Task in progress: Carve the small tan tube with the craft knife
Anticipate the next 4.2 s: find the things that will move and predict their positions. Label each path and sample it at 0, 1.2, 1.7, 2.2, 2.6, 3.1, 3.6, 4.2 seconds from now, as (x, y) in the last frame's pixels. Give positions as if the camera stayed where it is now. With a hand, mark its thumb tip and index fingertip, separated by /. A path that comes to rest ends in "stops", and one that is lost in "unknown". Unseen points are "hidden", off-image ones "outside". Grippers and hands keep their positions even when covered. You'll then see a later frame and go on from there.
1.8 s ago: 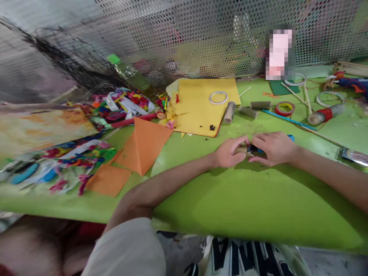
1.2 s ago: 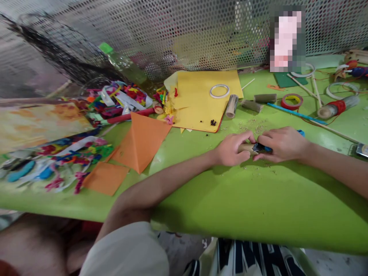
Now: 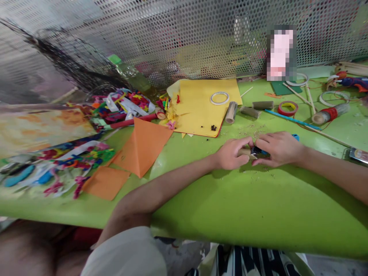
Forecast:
small tan bamboo tube: (246, 153) (246, 152) (246, 153) (246, 153) (246, 152) (246, 151) (246, 151) (245, 142)
blue and black craft knife: (263, 151) (264, 153) (264, 149) (264, 149) (264, 149) (264, 145) (263, 145) (264, 138)
left hand: (249, 157)/(250, 152) (248, 158)/(249, 151) (249, 158)/(249, 152) (249, 157)/(249, 152) (248, 155)/(249, 150) (248, 154)/(249, 149) (248, 153)/(248, 149) (248, 146)/(250, 136)
right hand: (252, 165)/(255, 147) (253, 165)/(259, 150) (252, 165)/(257, 145) (251, 163)/(256, 145) (251, 161)/(256, 145) (251, 157)/(258, 140) (250, 158)/(256, 141) (252, 144)/(262, 136)

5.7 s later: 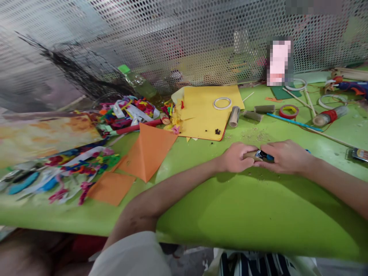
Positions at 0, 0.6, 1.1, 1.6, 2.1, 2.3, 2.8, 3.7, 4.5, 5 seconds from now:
left hand: (253, 161)/(251, 162) (254, 163)/(249, 164) (252, 164)/(246, 165) (250, 163)/(247, 163) (251, 163)/(248, 163) (252, 162)/(256, 161) (250, 161)/(253, 162) (253, 159)/(255, 153) stops
right hand: (255, 162)/(265, 157) (257, 169)/(263, 155) (258, 173)/(262, 158) (256, 171)/(262, 157) (257, 168)/(263, 157) (256, 166)/(261, 155) (257, 167)/(262, 158) (258, 166)/(262, 152) (258, 168)/(257, 152) (257, 169)/(257, 152)

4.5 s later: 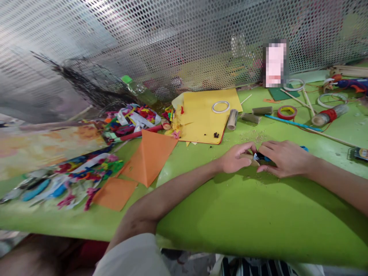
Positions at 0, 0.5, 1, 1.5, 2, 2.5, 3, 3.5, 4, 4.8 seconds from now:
small tan bamboo tube: (248, 157) (250, 159) (250, 159) (250, 159) (250, 158) (249, 153) (250, 143) (249, 145) (253, 147) (256, 144)
blue and black craft knife: (266, 158) (265, 159) (266, 161) (265, 159) (266, 160) (268, 152) (274, 144) (271, 151) stops
left hand: (250, 162)/(254, 157) (250, 163)/(253, 157) (250, 163)/(254, 157) (251, 163)/(253, 157) (249, 162)/(253, 156) (250, 158)/(255, 150) (255, 152)/(254, 141) (255, 153)/(254, 136) (262, 158)/(261, 141) (273, 156)/(263, 142)
right hand: (257, 171)/(256, 154) (256, 172)/(256, 154) (256, 171)/(257, 156) (256, 171)/(256, 154) (257, 169)/(259, 156) (256, 161)/(263, 149) (262, 145)/(269, 141) (263, 150)/(265, 148) (266, 153)/(268, 151) (274, 155)/(272, 149)

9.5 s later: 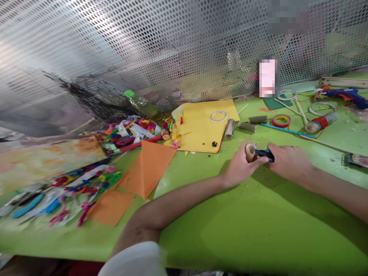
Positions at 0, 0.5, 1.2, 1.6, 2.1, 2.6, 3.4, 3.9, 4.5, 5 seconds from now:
left hand: (268, 158)/(255, 152) (272, 166)/(258, 154) (270, 159)/(257, 155) (273, 165)/(257, 152) (270, 163)/(256, 154) (270, 161)/(255, 154) (270, 163)/(258, 151) stops

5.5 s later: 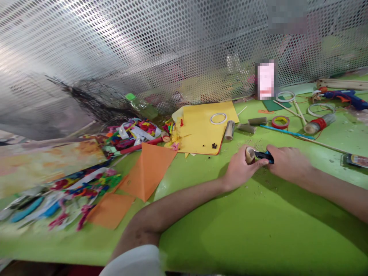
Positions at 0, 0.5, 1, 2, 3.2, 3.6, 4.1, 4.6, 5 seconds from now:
left hand: (268, 161)/(254, 157) (270, 164)/(258, 155) (269, 163)/(255, 158) (270, 166)/(258, 150) (269, 165)/(256, 155) (269, 162)/(256, 154) (270, 166)/(257, 155) (268, 163)/(255, 156) (267, 162)/(255, 151)

